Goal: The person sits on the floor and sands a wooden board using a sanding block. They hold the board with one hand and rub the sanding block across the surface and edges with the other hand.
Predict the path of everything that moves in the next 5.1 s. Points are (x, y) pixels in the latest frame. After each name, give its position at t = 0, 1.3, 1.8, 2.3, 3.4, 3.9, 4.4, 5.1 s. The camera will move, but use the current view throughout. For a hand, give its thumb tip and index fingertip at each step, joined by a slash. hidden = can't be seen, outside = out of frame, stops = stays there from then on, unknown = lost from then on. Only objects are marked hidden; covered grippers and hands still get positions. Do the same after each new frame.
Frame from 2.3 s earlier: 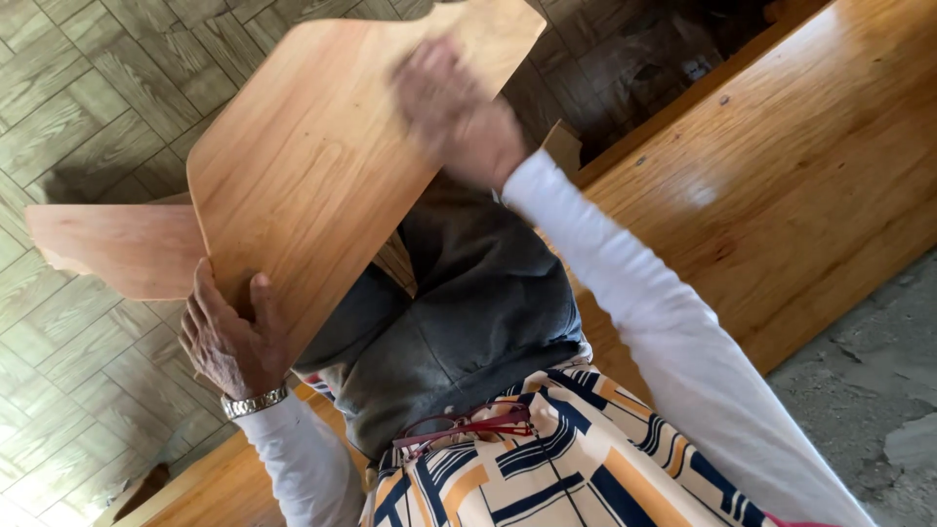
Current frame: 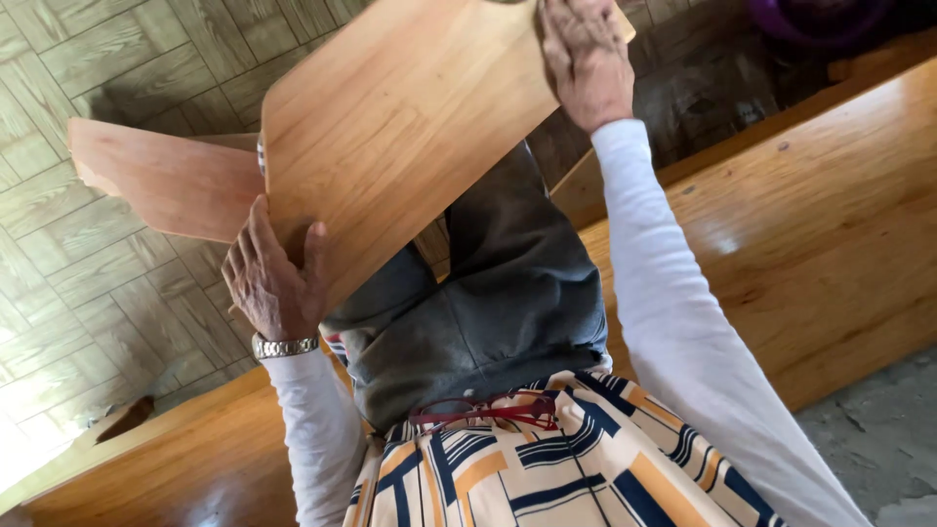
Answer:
brown sandpaper pad: (574, 29) (596, 26) (598, 22) (578, 30) (576, 37) (579, 39) (566, 53) (593, 48)
right hand: (538, 47)/(540, 3) (569, 48)/(576, 1) (570, 37)/outside (548, 53)/(554, 6) (560, 64)/(564, 42) (554, 62)/(560, 14) (563, 79)/(546, 31) (566, 78)/(569, 28)

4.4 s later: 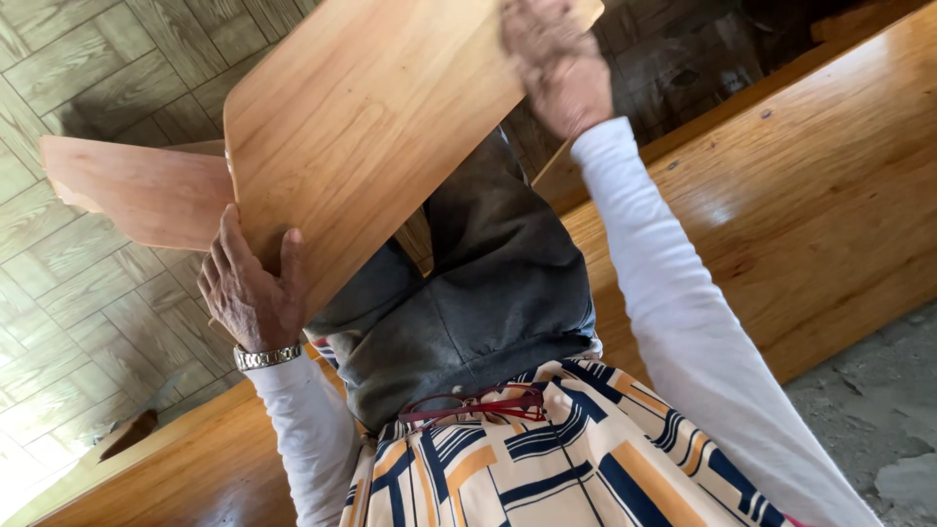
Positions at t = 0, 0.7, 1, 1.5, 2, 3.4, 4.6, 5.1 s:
light wooden board with shaped edges: (373, 122) (374, 116) (380, 113) (373, 124) (393, 121) (410, 105) stops
brown sandpaper pad: (533, 26) (560, 19) (573, 29) outside (542, 4) (534, 75) (540, 104) (456, 151)
left hand: (293, 230)/(229, 208) (289, 232)/(225, 209) (292, 233)/(228, 208) (279, 273)/(211, 242) (241, 286)/(200, 278) (235, 239)/(214, 227) (234, 248)/(217, 236) (233, 249)/(218, 236)
right hand: (533, 55)/(510, 5) (535, 53)/outside (542, 72)/(546, 13) (555, 20)/outside (525, 39)/outside (514, 114)/(488, 75) (520, 154)/(510, 117) (445, 194)/(427, 174)

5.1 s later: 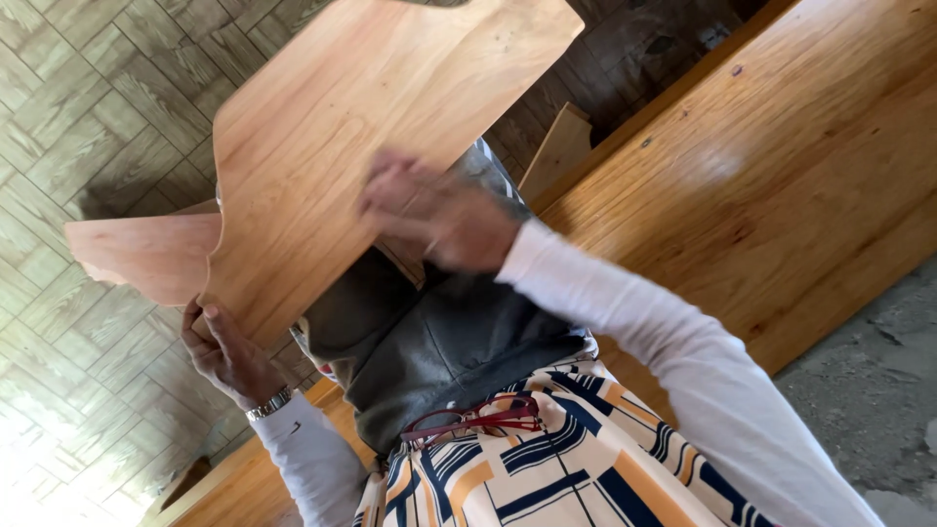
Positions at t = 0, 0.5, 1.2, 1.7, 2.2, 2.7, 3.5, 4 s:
light wooden board with shaped edges: (356, 143) (363, 139) (338, 139) (332, 152) (322, 161) (370, 142) (360, 134) (389, 134)
brown sandpaper pad: (392, 184) (451, 114) (304, 201) (385, 130) (361, 125) (439, 70) (224, 184) (552, 45)
left hand: (209, 311)/(199, 299) (214, 301)/(200, 290) (208, 299)/(190, 293) (212, 298)/(202, 286) (178, 319)/(200, 284) (190, 303)/(210, 271) (175, 314)/(203, 279) (194, 297)/(218, 263)
right hand: (391, 227)/(367, 212) (460, 151)/(431, 118) (321, 250)/(282, 227) (389, 159)/(362, 138) (365, 158)/(334, 129) (427, 107)/(404, 74) (235, 238)/(201, 207) (522, 68)/(520, 27)

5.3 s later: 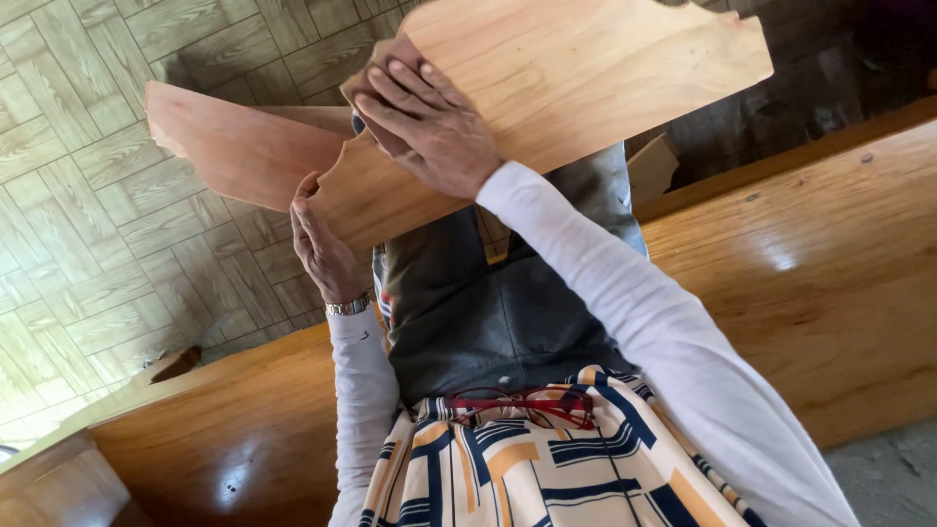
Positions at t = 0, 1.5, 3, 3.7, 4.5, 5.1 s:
light wooden board with shaped edges: (534, 95) (520, 108) (505, 111) (493, 123) (496, 124) (485, 129)
brown sandpaper pad: (389, 85) (566, 30) (414, 67) (650, 63) (583, 103) (444, 166)
left hand: (295, 204)/(320, 179) (305, 214)/(328, 187) (299, 214)/(324, 184) (290, 220)/(320, 184) (283, 221)/(328, 179) (244, 246)/(308, 185)
right hand: (380, 136)/(356, 97) (546, 64)/(538, 30) (398, 94)/(393, 66) (626, 76)/(641, 32) (575, 131)/(556, 90) (439, 219)/(420, 180)

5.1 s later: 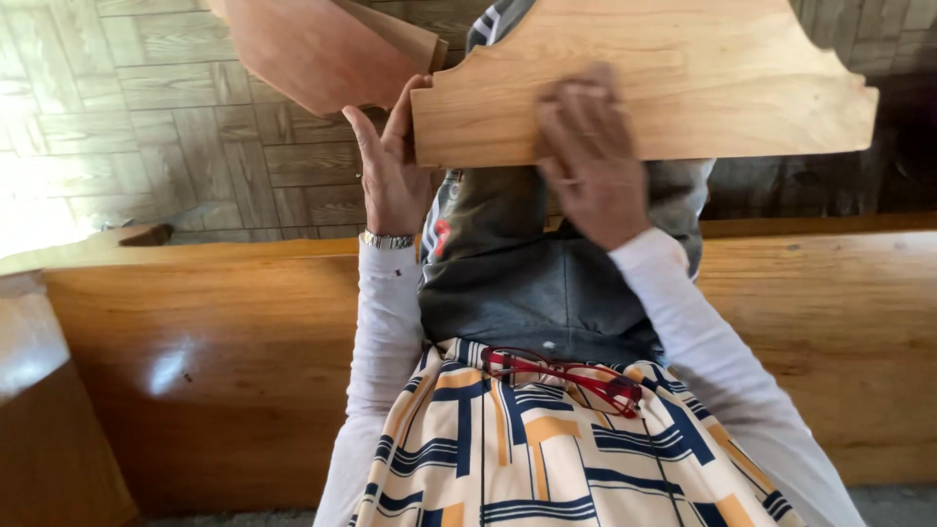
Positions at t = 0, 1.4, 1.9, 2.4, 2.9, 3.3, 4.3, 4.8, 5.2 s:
light wooden board with shaped edges: (647, 79) (645, 65) (643, 61) (645, 62) (637, 61) (639, 61) (638, 60) (648, 67) (650, 61)
brown sandpaper pad: (577, 105) (506, 147) (500, 131) (404, 125) (524, 62) (551, 38) (731, 67) (608, 30) (642, 20)
left hand: (346, 112)/(422, 74) (287, 170)/(374, 116) (284, 170)/(375, 117) (280, 168)/(370, 108) (287, 157)/(375, 112) (301, 156)/(376, 113) (519, 128)/(498, 69) (513, 116)/(489, 57) (465, 112)/(417, 58)
right hand: (542, 161)/(547, 111) (493, 211)/(471, 173) (481, 196)/(460, 163) (407, 191)/(378, 166) (492, 136)/(478, 87) (531, 82)/(513, 54) (704, 92)/(706, 44) (566, 71)/(580, 23) (618, 42)/(609, 1)

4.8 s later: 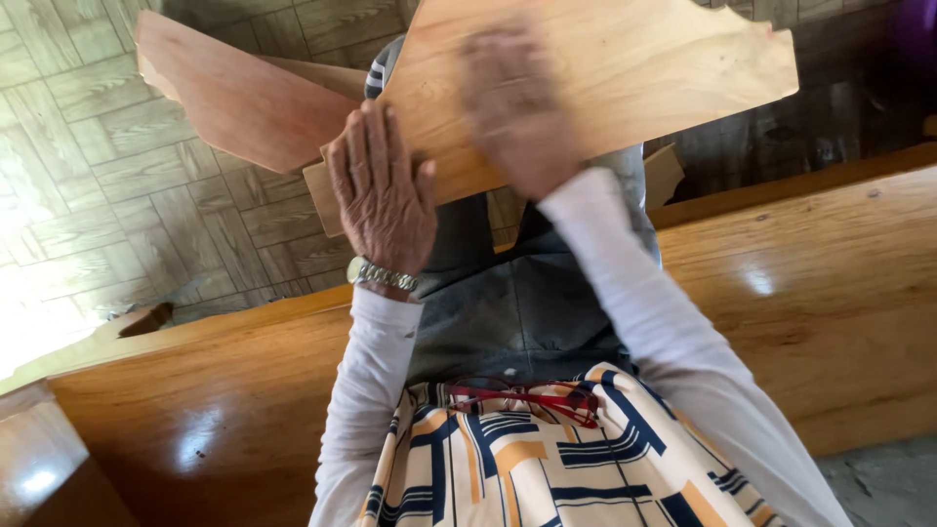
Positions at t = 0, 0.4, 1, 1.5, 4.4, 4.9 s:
light wooden board with shaped edges: (542, 91) (546, 82) (570, 82) (556, 89) (544, 95) (544, 94)
brown sandpaper pad: (501, 62) (532, 45) (407, 156) (759, 77) (724, 64) (768, 74)
left hand: (426, 163)/(389, 114) (380, 169)/(323, 129) (332, 133)/(333, 104) (373, 139)/(330, 112) (372, 135)/(338, 115) (374, 136)/(340, 114)
right hand: (474, 105)/(472, 61) (517, 68)/(494, 35) (395, 214)/(373, 169) (715, 94)/(743, 50) (707, 84)/(718, 37) (753, 90)/(764, 47)

